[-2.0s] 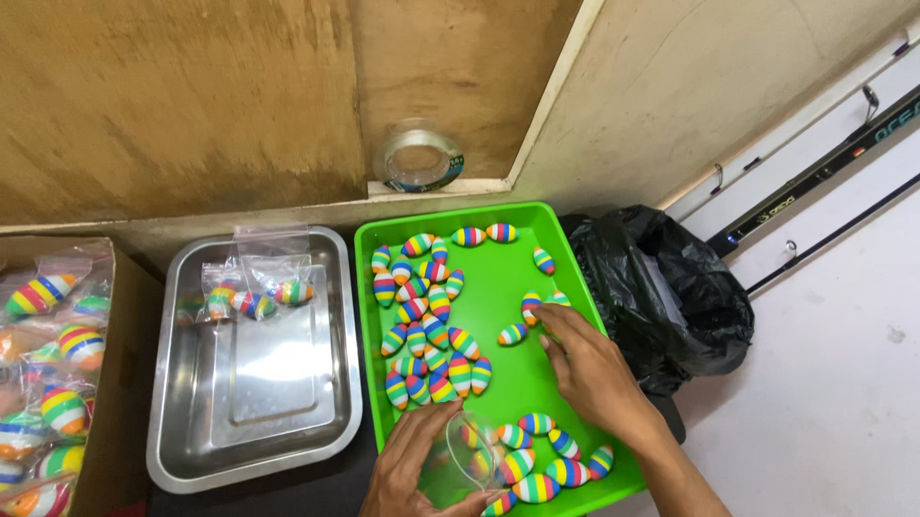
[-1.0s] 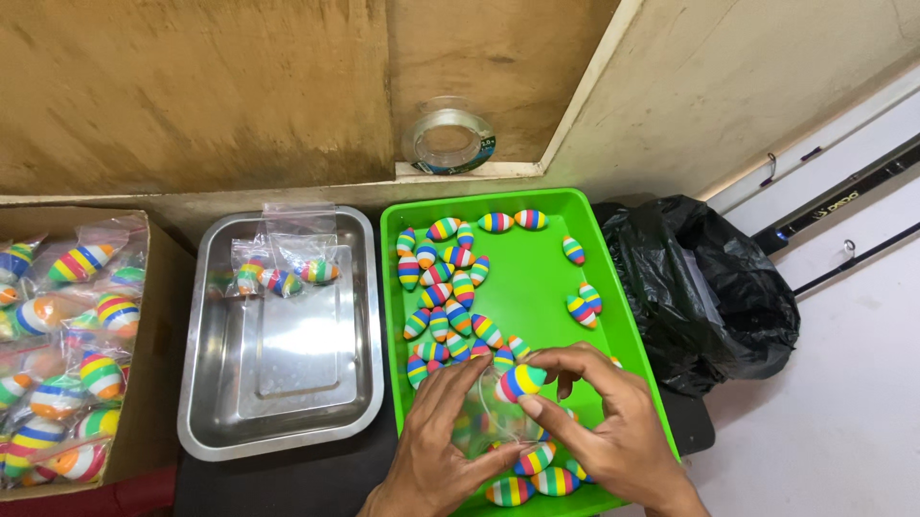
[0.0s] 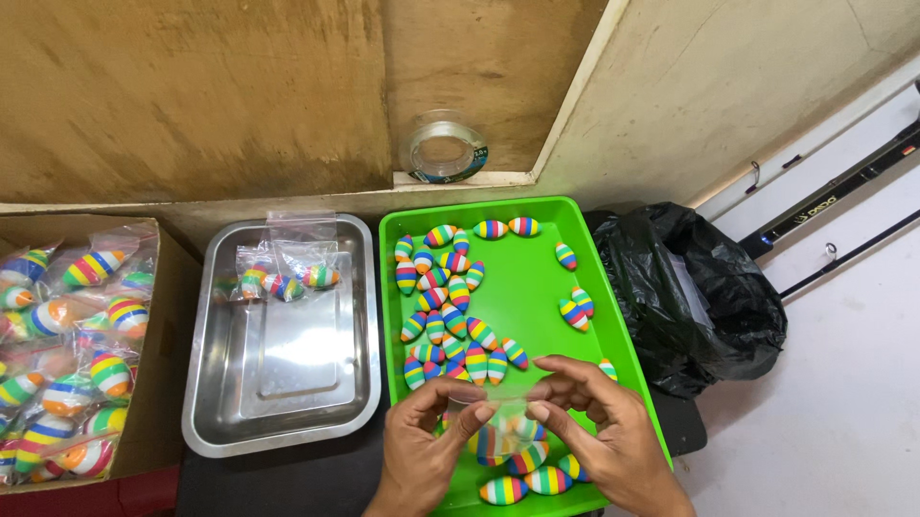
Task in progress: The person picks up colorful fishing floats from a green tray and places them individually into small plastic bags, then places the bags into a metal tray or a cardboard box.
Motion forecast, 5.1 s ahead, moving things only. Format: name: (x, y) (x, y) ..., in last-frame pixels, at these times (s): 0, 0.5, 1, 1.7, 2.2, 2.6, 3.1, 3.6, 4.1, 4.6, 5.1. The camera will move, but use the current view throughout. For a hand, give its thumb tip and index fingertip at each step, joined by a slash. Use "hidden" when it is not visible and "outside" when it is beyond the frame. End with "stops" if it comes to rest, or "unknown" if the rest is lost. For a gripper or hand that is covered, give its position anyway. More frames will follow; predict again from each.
rainbow striped fishing float: (492, 435) (491, 432) (495, 452) (505, 455) (509, 469) (452, 460) (377, 447) (325, 301) (328, 295) (331, 290) (324, 294)
small clear zip bag: (500, 424) (504, 418) (509, 440) (512, 444) (517, 456) (505, 462) (393, 425) (322, 267) (318, 255) stops
left hand: (490, 408)/(484, 398) (468, 403)/(474, 398) (497, 434)/(507, 421) (488, 432)/(492, 430) (501, 448)/(503, 439) (506, 454)/(494, 449) (369, 416)/(391, 422) (308, 232)/(324, 240) (336, 315)/(347, 272) (327, 315)/(332, 259) (372, 472)/(374, 446)
right hand: (535, 410)/(534, 365) (545, 408)/(559, 374) (509, 434)/(513, 426) (531, 444)/(539, 439) (538, 455)/(541, 452) (523, 453)/(523, 448) (594, 410)/(596, 416) (602, 415)/(597, 431) (616, 426)/(608, 441) (750, 333)/(739, 333) (679, 295)/(689, 286)

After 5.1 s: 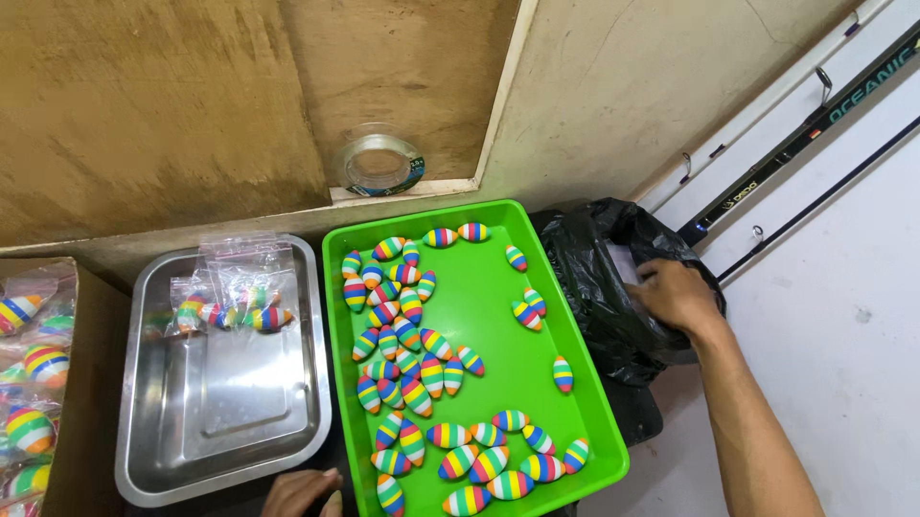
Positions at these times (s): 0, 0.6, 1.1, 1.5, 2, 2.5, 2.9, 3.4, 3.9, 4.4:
rainbow striped fishing float: (526, 314) (526, 314) (526, 314) (526, 314) (526, 314) (526, 314) (526, 314) (526, 314) (511, 330) (487, 353)
small clear zip bag: hidden (683, 274) (500, 415) (455, 442) (461, 460) (447, 468) (434, 465) (440, 458) (430, 423) (410, 469)
left hand: (335, 498)/(335, 470) (326, 483)/(334, 469) (480, 429)/(473, 408) (439, 442)/(441, 440) (440, 442)/(454, 449) (436, 444)/(443, 448) (432, 460)/(423, 419) (446, 462)/(440, 399) (463, 444)/(450, 378) (413, 441)/(471, 400)
right hand: (626, 288)/(636, 279) (692, 287)/(687, 274) (478, 452)/(486, 447) (485, 433)/(476, 425) (498, 420)/(509, 448) (468, 449)/(475, 438) (458, 464)/(439, 451) (440, 492)/(430, 465) (514, 323)/(516, 291) (498, 354)/(494, 327)

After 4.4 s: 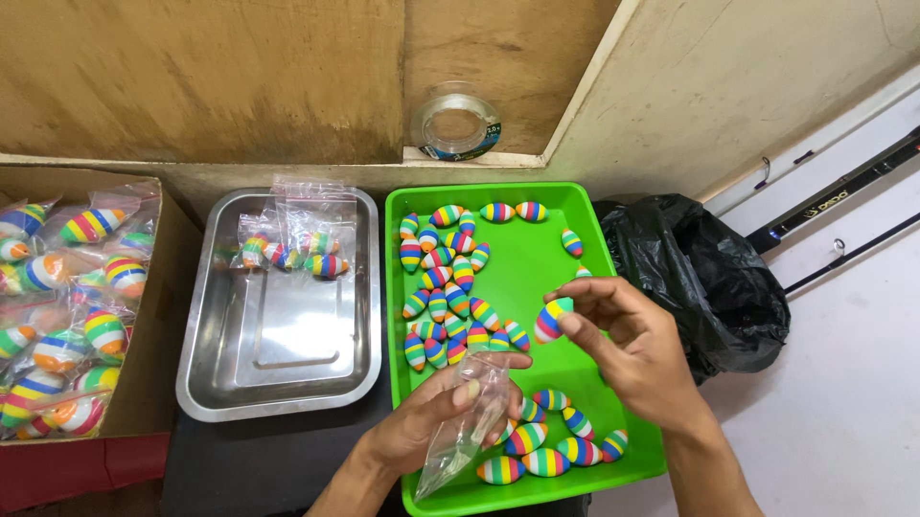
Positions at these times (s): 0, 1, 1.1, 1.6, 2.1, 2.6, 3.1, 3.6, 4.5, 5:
rainbow striped fishing float: (553, 319) (483, 407) (476, 417) (468, 431) (450, 410) (453, 418) (456, 426) (459, 434) (249, 259) (261, 290)
small clear zip bag: (466, 419) (481, 389) (480, 398) (480, 406) (479, 394) (495, 400) (480, 404) (461, 421) (245, 237) (234, 258)
left hand: (476, 389)/(529, 365) (492, 401)/(508, 368) (481, 392)/(502, 385) (460, 387)/(494, 386) (466, 373)/(476, 367) (474, 386)/(483, 382) (475, 396)/(478, 393) (436, 406)/(441, 409) (223, 221)/(222, 217) (265, 302)/(258, 253)
right hand: (565, 321)/(562, 295) (506, 387)/(507, 385) (512, 391)/(510, 381) (531, 375)/(524, 352) (517, 390)/(516, 359) (500, 399)/(501, 386) (486, 397)/(488, 400) (492, 418)/(505, 424) (562, 430)/(551, 422) (569, 443)/(562, 434)

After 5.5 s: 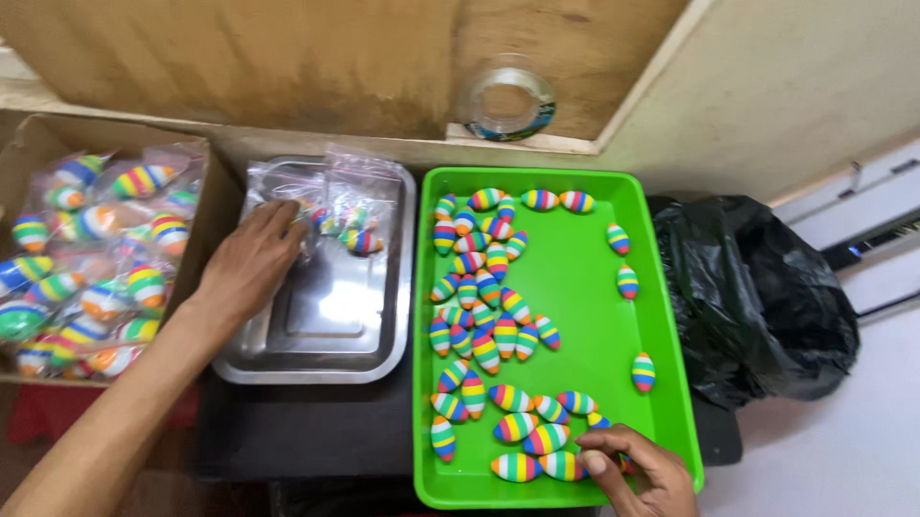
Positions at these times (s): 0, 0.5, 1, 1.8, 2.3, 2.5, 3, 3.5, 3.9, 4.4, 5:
small clear zip bag: hidden hidden hidden (797, 272) (566, 304) (492, 292) (488, 288) (479, 294) (476, 307) (470, 298) (463, 282)
left hand: (292, 251)/(305, 223) (326, 324)/(322, 298) (322, 394)/(315, 386) (334, 388)/(329, 378) (490, 312)/(525, 306) (494, 284)/(517, 278) (490, 278)/(493, 261) (460, 268)/(473, 274) (465, 279)/(478, 281) (463, 280)/(464, 273) (484, 302)/(463, 248)
right hand: (589, 452)/(581, 447) (791, 395)/(779, 384) (742, 300)/(756, 297) (829, 284)/(837, 283) (558, 362)/(549, 349) (443, 371)/(464, 324) (512, 263)/(509, 263) (535, 253)/(521, 243) (504, 278)/(502, 280) (490, 309)/(492, 296) (514, 282)/(499, 283)

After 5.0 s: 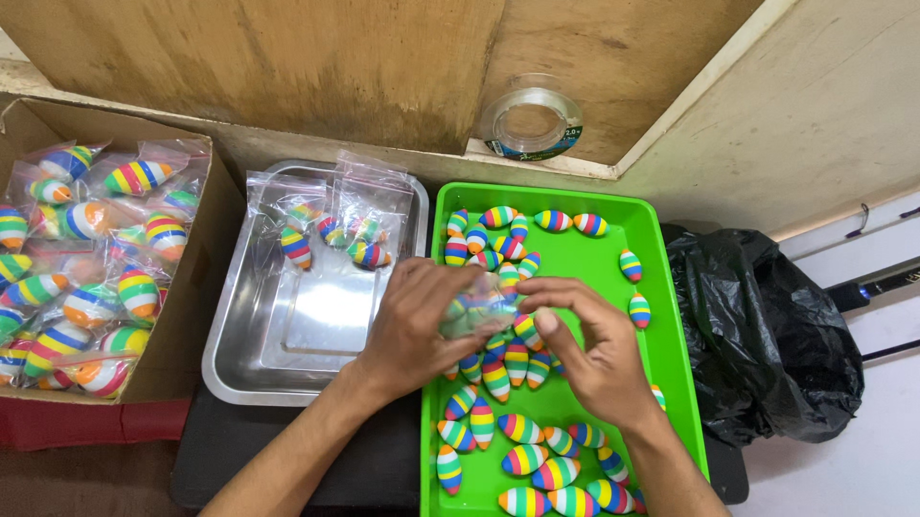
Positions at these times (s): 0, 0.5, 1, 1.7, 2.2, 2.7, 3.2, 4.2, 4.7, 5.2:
rainbow striped fishing float: hidden (529, 317) (500, 305) (459, 345) (467, 350) (465, 343) (469, 354) (462, 347) (446, 354) (332, 278)
small clear zip bag: (482, 307) (471, 295) (484, 314) (490, 316) (489, 323) (489, 326) (490, 338) (486, 330) (470, 314) (333, 246)
left hand: (500, 328)/(483, 271) (506, 328)/(470, 252) (512, 344)/(488, 276) (503, 350)/(502, 310) (478, 304)/(489, 310) (477, 300)/(479, 301) (485, 312)/(490, 316) (460, 298)/(462, 306) (440, 270)/(440, 266) (314, 221)/(299, 183)
right hand: (540, 312)/(521, 311) (525, 339)/(523, 305) (530, 312)/(522, 288) (536, 317)/(522, 312) (535, 320)/(535, 295) (533, 321)/(534, 332) (511, 327)/(507, 322) (523, 330)/(524, 336) (532, 303)/(533, 310) (524, 307)/(524, 317)

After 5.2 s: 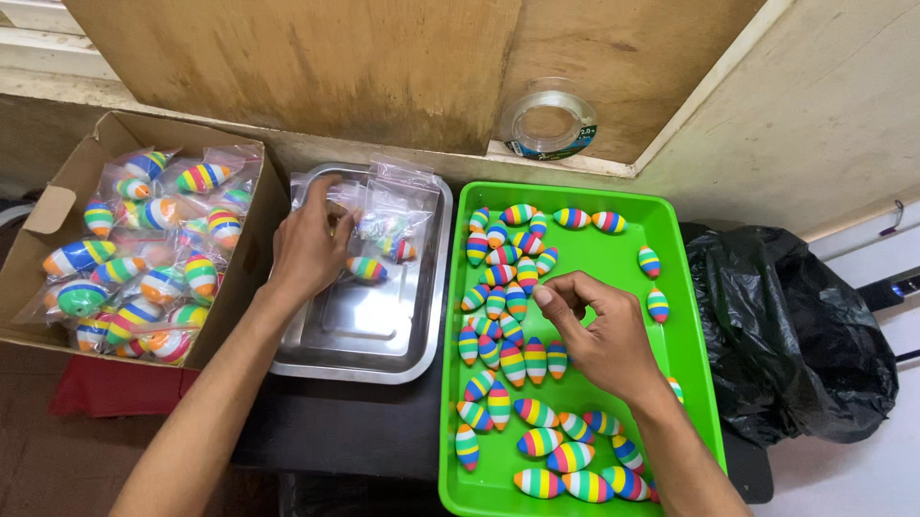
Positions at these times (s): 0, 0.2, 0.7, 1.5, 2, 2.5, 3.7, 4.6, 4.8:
small clear zip bag: hidden hidden hidden hidden hidden hidden (523, 226) (495, 292) (498, 290)
black plastic bag: (789, 333) (789, 333) (789, 333) (807, 334) (815, 339) (781, 341) (777, 331) stops
left hand: (350, 217)/(338, 182) (360, 221)/(347, 187) (379, 274)/(382, 219) (435, 296)/(437, 218) (490, 333)/(498, 256) (470, 308)/(478, 286) (520, 227)/(531, 224) (495, 287)/(497, 296) (491, 281)/(496, 294)
right hand: (538, 293)/(538, 303) (537, 294)/(537, 304) (532, 298)/(533, 307) (800, 342)/(795, 308) (709, 377)/(712, 346) (772, 312)/(781, 292) (524, 268)/(536, 239) (516, 272)/(521, 301) (540, 258)/(509, 269)

